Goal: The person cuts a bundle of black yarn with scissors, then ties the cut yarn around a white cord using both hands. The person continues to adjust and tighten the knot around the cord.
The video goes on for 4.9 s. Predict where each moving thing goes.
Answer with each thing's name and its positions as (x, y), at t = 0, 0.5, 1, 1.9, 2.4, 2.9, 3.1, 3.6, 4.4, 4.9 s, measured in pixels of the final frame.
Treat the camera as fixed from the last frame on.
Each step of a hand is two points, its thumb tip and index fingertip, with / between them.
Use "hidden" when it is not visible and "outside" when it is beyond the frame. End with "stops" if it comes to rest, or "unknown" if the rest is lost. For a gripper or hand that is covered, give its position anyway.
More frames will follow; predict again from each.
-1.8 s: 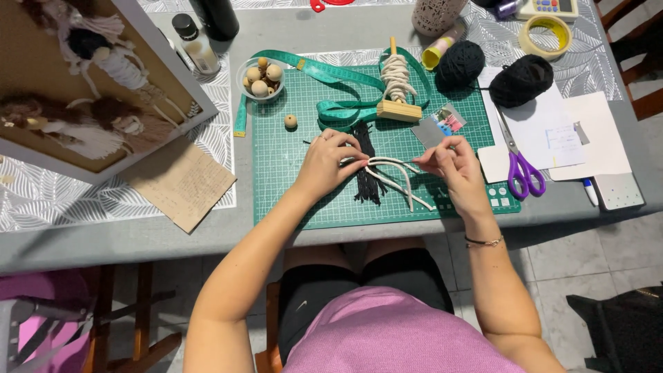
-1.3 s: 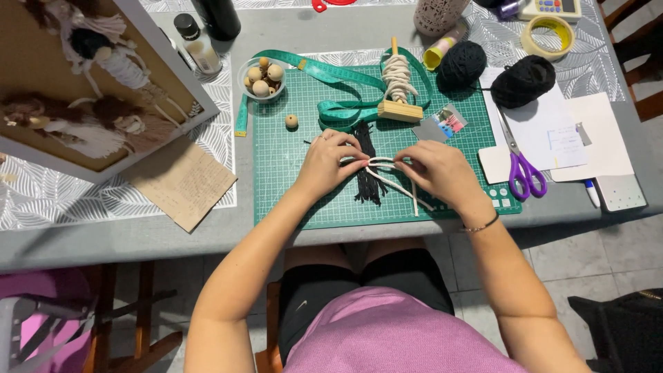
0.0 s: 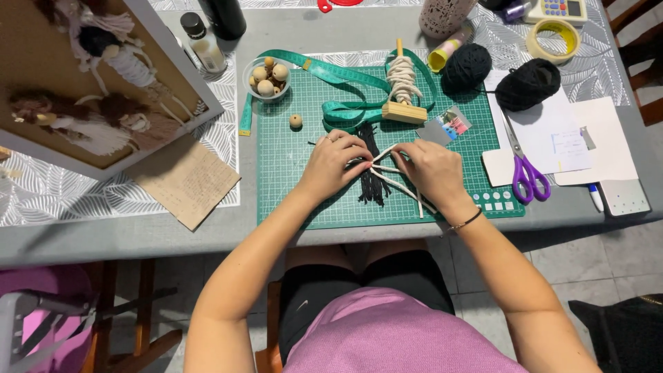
left hand: (370, 164)/(369, 159) (369, 159)/(368, 152) (376, 156)/(375, 151) (371, 160)/(368, 157) (372, 160)/(368, 157) (345, 156)/(344, 153) (349, 158)/(348, 154) (348, 164)/(342, 161) (377, 175)/(373, 154) (379, 177)/(375, 167)
right hand: (396, 152)/(397, 149) (398, 152)/(400, 140) (411, 138)/(420, 138) (393, 206)/(390, 189) (384, 242)/(374, 231) (394, 151)/(395, 144) (394, 149)/(398, 145) (398, 162)/(399, 157) (370, 135)/(358, 136) (359, 139)/(363, 140)

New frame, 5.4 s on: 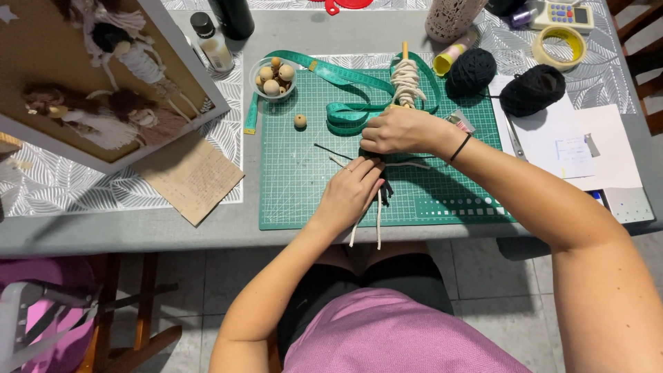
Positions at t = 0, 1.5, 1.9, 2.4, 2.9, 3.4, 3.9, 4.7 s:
bundle of cut black yarn: (375, 162) (378, 162) (380, 161) (375, 178) (380, 177) (379, 180) (382, 181) (381, 174)
left hand: (385, 179)/(380, 171) (376, 168)/(378, 165) (372, 170)/(372, 162) (366, 170)/(365, 167) (362, 182)/(371, 170) (362, 185)/(375, 170) (373, 191)/(378, 179) (377, 175)/(386, 159)
right hand: (371, 136)/(377, 140) (388, 153)/(366, 139) (380, 159)/(370, 145) (381, 174)/(376, 173) (381, 205)/(375, 193) (393, 186)/(385, 178) (391, 187)/(390, 172) (387, 179)/(385, 173)

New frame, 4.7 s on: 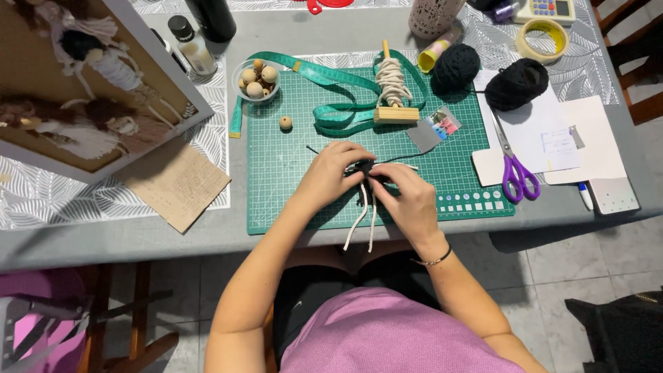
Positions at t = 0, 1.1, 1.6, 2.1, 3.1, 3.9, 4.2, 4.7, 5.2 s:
bundle of cut black yarn: (365, 174) (364, 181) (366, 183) (366, 182) (366, 183) (365, 185) (360, 185) (365, 190) (366, 187)
left hand: (364, 174)/(372, 158) (355, 170)/(370, 166) (347, 176)/(351, 166) (361, 180)/(354, 171) (354, 170)/(352, 160) (346, 173)/(358, 160) (352, 175)/(372, 170) (351, 175)/(367, 173) (353, 176)/(364, 173)
right hand: (373, 178)/(370, 173) (364, 198)/(361, 192) (391, 174)/(383, 165) (377, 174)/(377, 165) (382, 164)/(368, 160) (382, 172)/(376, 167) (360, 196)/(355, 187) (374, 200)/(373, 191) (356, 224)/(356, 203)

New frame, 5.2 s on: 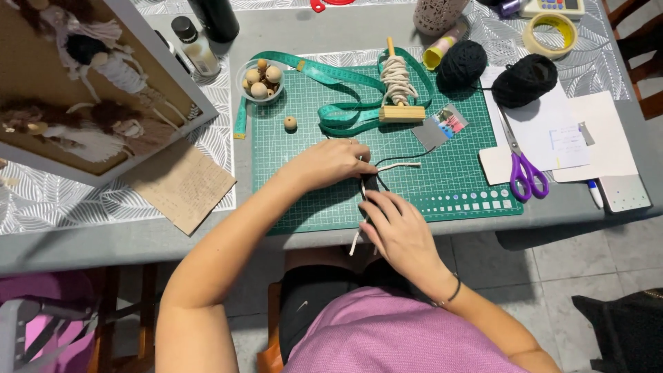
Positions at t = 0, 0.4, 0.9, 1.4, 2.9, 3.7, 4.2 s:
left hand: (357, 175)/(368, 171) (356, 177)/(372, 168) (357, 175)/(365, 170) (359, 172)/(369, 167) (360, 177)/(362, 177) (356, 194)/(360, 190) (353, 202)/(360, 195)
right hand: (361, 223)/(361, 203) (386, 194)/(383, 181) (381, 194)/(384, 180) (386, 187)/(387, 181) (380, 180)/(373, 180) (375, 192)/(370, 191) (381, 199)/(369, 194)

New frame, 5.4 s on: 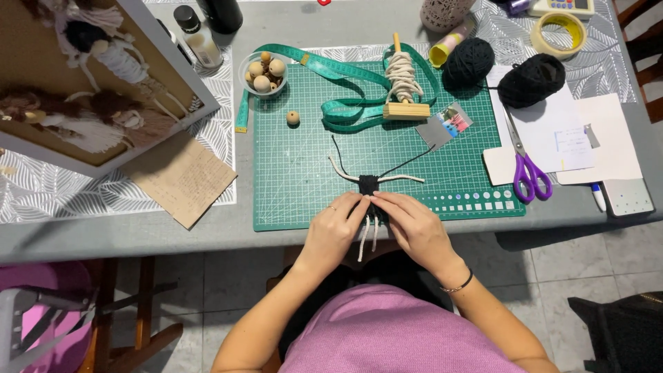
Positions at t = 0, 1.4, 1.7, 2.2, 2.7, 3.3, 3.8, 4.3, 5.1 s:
knotted white cord: (368, 184) (369, 184) (370, 173) (376, 172) stops
round black yarn ball: (468, 62) (468, 62) (468, 62) (468, 62) (468, 62) (488, 61) (505, 86) (490, 105) (490, 105)
left hand: (359, 207)/(368, 198) (367, 210)/(372, 197) (367, 202)/(372, 184) (354, 206)/(358, 183) (359, 203)/(366, 193) (470, 127)/(442, 54) (394, 144)/(393, 145) (391, 145)/(388, 145) (390, 173)/(392, 172)
right hand: (388, 214)/(370, 199) (385, 215)/(371, 199) (388, 201)/(373, 186) (415, 183)/(412, 162) (453, 73)/(490, 29) (500, 75)/(497, 29) (482, 100)/(505, 62) (426, 124)/(429, 97) (399, 177)/(396, 171)

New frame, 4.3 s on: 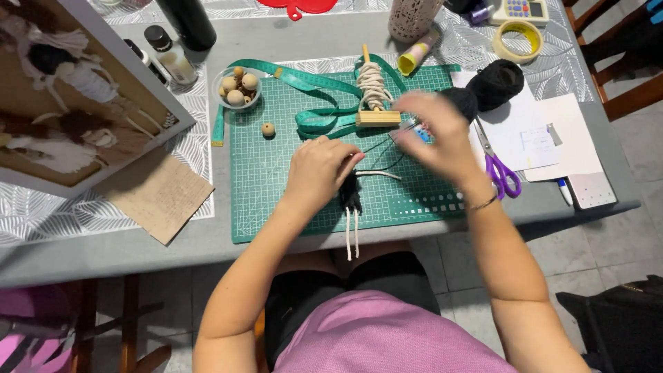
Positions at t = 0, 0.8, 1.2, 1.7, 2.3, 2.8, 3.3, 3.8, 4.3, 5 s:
left hand: (360, 154)/(357, 155) (360, 181)/(362, 180) (314, 170)/(314, 167) (319, 179)/(321, 171) (333, 177)/(331, 175) (335, 179)/(335, 172) (330, 174)/(321, 165) (334, 175)/(332, 188) (347, 184)/(345, 167) (353, 177)/(358, 167)
right hand: (391, 132)/(391, 107) (369, 185)/(365, 180) (406, 200)/(401, 195) (378, 176)/(372, 171) (355, 177)/(354, 171) (354, 176)/(352, 169) (354, 175)/(354, 170) (356, 174)/(354, 170) (356, 174)/(355, 167) (372, 195)/(377, 191)

